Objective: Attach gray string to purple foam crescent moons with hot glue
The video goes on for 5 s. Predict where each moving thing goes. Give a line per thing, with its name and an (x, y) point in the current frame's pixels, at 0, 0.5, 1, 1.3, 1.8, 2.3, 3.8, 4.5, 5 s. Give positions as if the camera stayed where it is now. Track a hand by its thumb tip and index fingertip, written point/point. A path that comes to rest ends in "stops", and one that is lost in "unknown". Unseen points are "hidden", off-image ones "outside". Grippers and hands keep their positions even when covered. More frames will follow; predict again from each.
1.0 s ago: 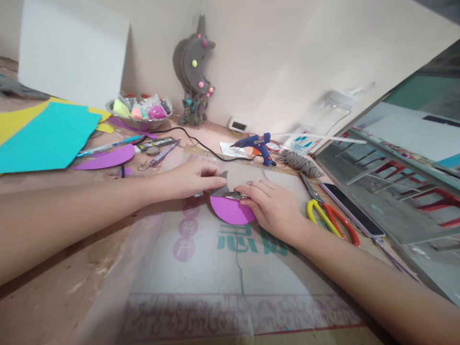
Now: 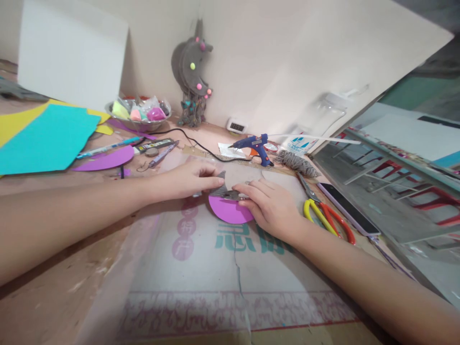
small metal thread snips: (237, 198) (236, 198) (237, 197) (240, 194) (251, 190) (238, 196) (264, 172) (284, 182) (281, 186)
right hand: (241, 200)/(235, 189) (240, 199)/(234, 190) (239, 200)/(234, 192) (243, 197)/(235, 185) (253, 196)/(244, 182) (242, 200)/(236, 189) (265, 180)/(260, 169) (277, 169)/(276, 173) (290, 154)/(286, 162)

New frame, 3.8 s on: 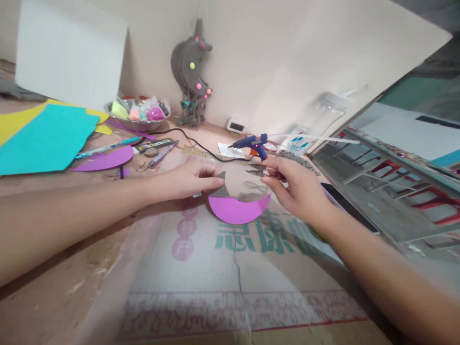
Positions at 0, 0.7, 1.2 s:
small metal thread snips: (264, 172) (283, 182) (281, 185)
right hand: (265, 180)/(260, 169) (276, 169)/(276, 173) (290, 154)/(286, 162)

